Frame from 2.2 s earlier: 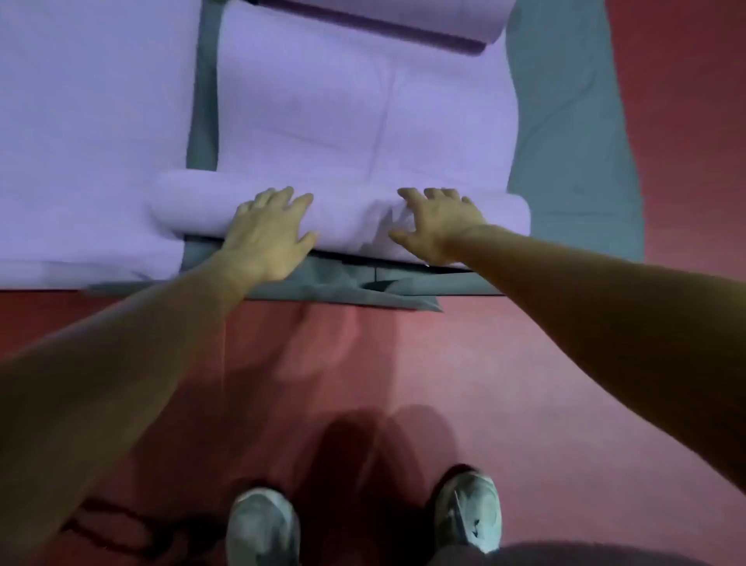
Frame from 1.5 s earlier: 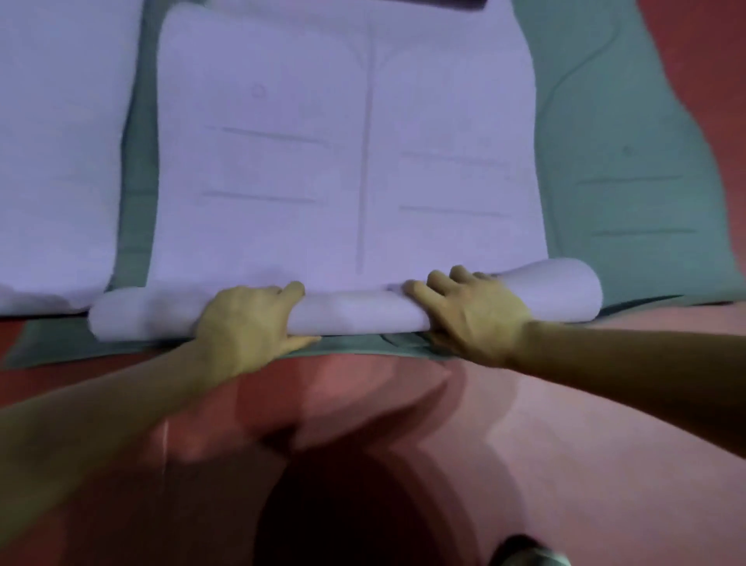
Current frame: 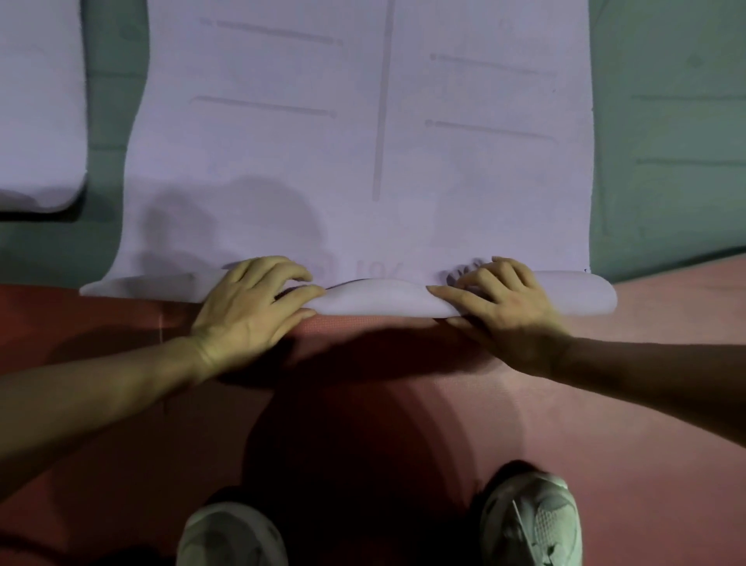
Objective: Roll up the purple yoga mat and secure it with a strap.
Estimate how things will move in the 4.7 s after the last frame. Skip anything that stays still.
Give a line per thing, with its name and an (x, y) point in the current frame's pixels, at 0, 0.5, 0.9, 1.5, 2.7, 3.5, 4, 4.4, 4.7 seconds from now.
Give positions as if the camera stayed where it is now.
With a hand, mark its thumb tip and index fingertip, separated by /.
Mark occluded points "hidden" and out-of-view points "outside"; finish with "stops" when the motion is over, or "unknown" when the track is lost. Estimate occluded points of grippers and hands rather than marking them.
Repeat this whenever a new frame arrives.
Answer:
purple yoga mat with alignment lines: (364, 163) (361, 165) (364, 158) (363, 143) (365, 103) (376, 65) (379, 38) stops
left hand: (308, 301)/(312, 283) (311, 270)/(312, 262) (315, 249)/(314, 235) (310, 274)/(312, 228) (311, 250)/(303, 223) (310, 252)/(312, 212) (309, 242)/(307, 201) (310, 235)/(310, 202) (317, 228)/(313, 194)
right hand: (450, 307)/(441, 275) (457, 288)/(447, 263) (456, 267)/(443, 242) (460, 287)/(454, 243) (464, 259)/(457, 221) (468, 247)/(464, 218) (459, 245)/(462, 217) (462, 234)/(459, 211) (461, 221)/(455, 200)

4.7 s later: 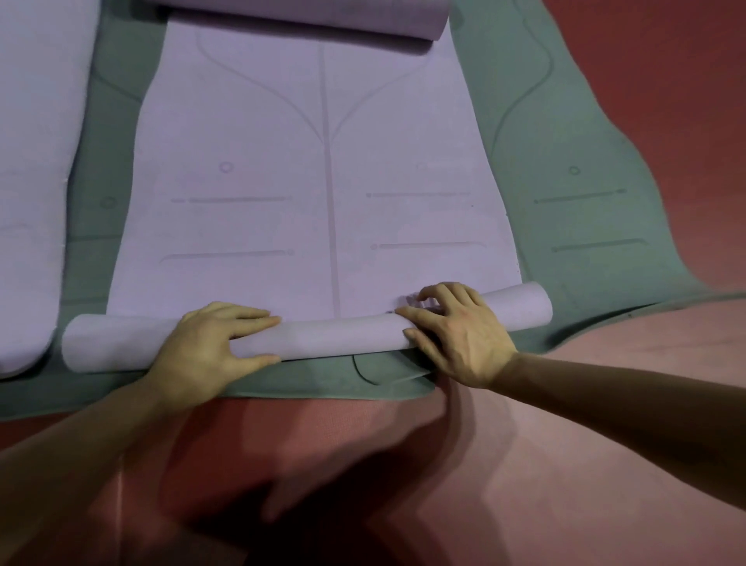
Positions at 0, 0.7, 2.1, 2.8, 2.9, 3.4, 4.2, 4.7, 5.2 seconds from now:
left hand: (277, 353)/(275, 318) (271, 355)/(270, 324) (287, 359)/(303, 312) (292, 347)/(305, 297) (292, 343)/(303, 291) (287, 341)/(293, 281) (300, 384)/(312, 325) (304, 341)/(318, 293) (305, 326)/(306, 282)
right hand: (410, 325)/(403, 306) (408, 338)/(404, 302) (413, 347)/(396, 305) (406, 343)/(388, 301) (404, 340)/(386, 292) (400, 319)/(381, 271) (416, 355)/(392, 308) (406, 342)/(391, 292) (403, 304)/(381, 265)

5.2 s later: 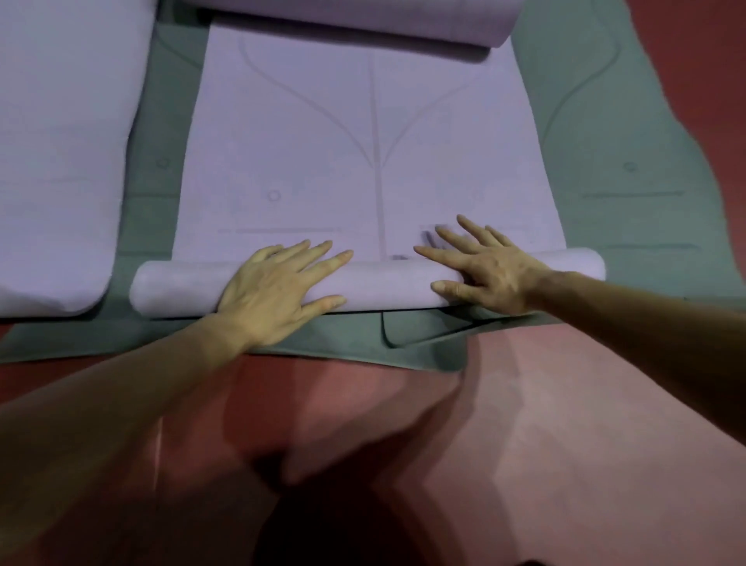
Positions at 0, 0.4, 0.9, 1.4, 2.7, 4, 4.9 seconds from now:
purple yoga mat with alignment lines: (367, 166) (367, 158) (365, 144) (368, 172) (368, 159) (362, 178) (367, 162)
left hand: (341, 296)/(344, 255) (339, 275)/(340, 235) (340, 294)/(328, 243) (344, 347)/(336, 302) (351, 298)/(347, 244) (342, 343)/(327, 295) (341, 291)/(337, 249)
right hand: (439, 284)/(419, 245) (426, 290)/(421, 246) (416, 292)/(416, 244) (438, 341)/(435, 297) (427, 275)/(416, 229) (428, 338)/(417, 279) (424, 290)/(409, 245)

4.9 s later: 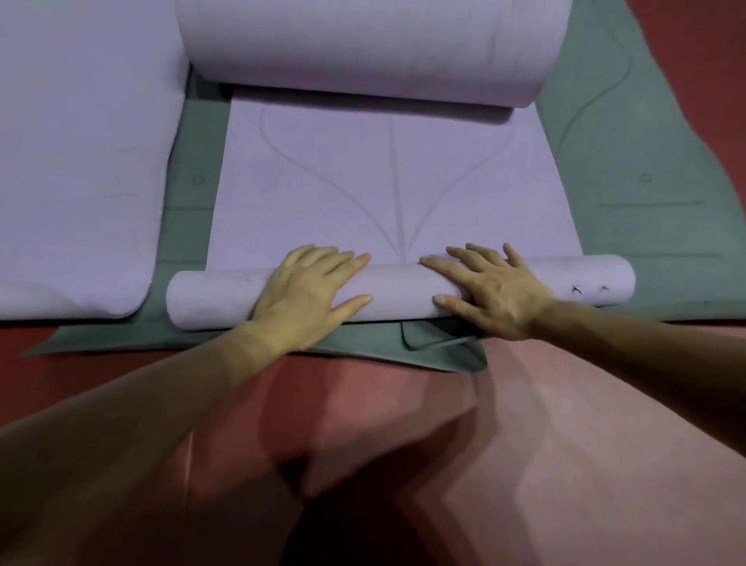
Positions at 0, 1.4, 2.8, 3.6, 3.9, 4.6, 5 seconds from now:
purple yoga mat with alignment lines: (389, 175) (386, 164) (389, 180) (390, 160) (389, 165) (391, 204) (390, 186)
left hand: (364, 296)/(359, 257) (368, 306)/(361, 253) (369, 310)/(377, 255) (366, 293)/(365, 227) (368, 290)/(361, 234) (378, 338)/(374, 273) (375, 303)/(370, 248)
right hand: (443, 295)/(428, 253) (433, 305)/(435, 251) (441, 285)/(428, 245) (430, 281)/(426, 228) (431, 286)/(427, 237) (442, 317)/(429, 266) (442, 305)/(433, 258)

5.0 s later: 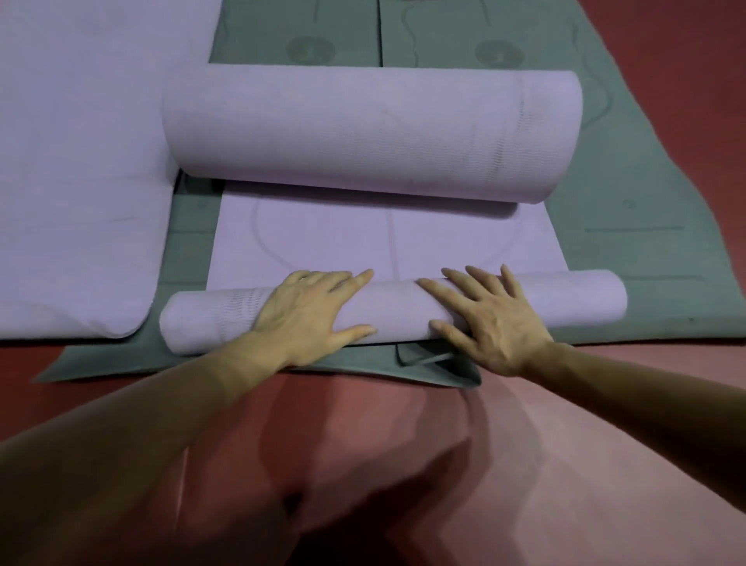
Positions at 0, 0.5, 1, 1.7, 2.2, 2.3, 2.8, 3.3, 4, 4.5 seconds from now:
purple yoga mat with alignment lines: (385, 212) (384, 216) (383, 208) (383, 251) (378, 242) (378, 237) (371, 225) (372, 234) (375, 254) (380, 231)
left hand: (370, 323)/(365, 270) (376, 295)/(373, 248) (369, 308)/(374, 239) (373, 357)/(379, 289) (378, 336)/(370, 273) (380, 329)/(372, 267) (379, 309)/(372, 251) (378, 328)/(370, 269) (377, 356)/(374, 284) (378, 322)/(370, 266)
right hand: (434, 326)/(426, 280) (422, 306)/(425, 260) (421, 299)/(425, 236) (431, 350)/(428, 293) (424, 323)/(417, 267) (416, 326)/(407, 273) (416, 281)/(410, 243) (417, 311)/(412, 267) (417, 340)/(420, 290) (418, 297)/(416, 246)

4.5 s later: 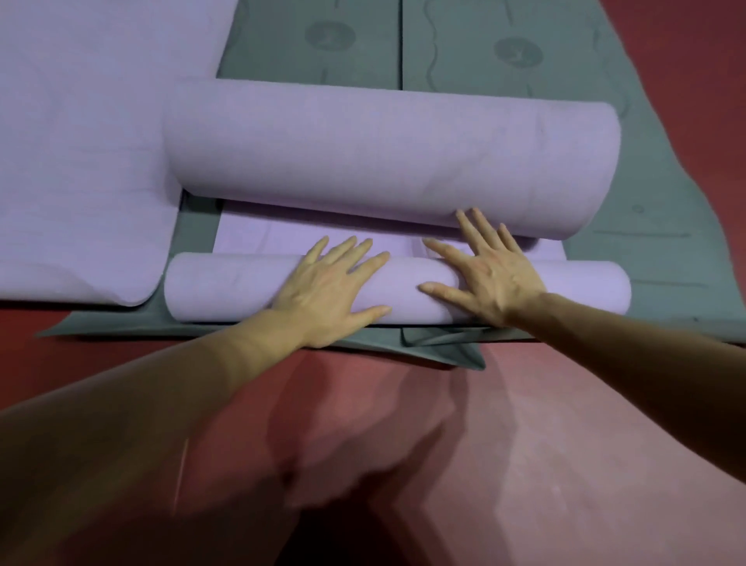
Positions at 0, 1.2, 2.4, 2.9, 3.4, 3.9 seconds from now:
purple yoga mat with alignment lines: (394, 216) (390, 214) (396, 215) (389, 206) (390, 242) (387, 220)
left hand: (387, 304)/(381, 250) (388, 304)/(379, 234) (388, 294)/(380, 234) (384, 307)/(376, 228) (386, 337)/(381, 259) (393, 317)/(388, 242)
right hand: (428, 282)/(427, 233) (427, 299)/(430, 233) (418, 290)/(420, 234) (414, 295)/(425, 231) (426, 333)/(430, 265) (422, 310)/(422, 252)

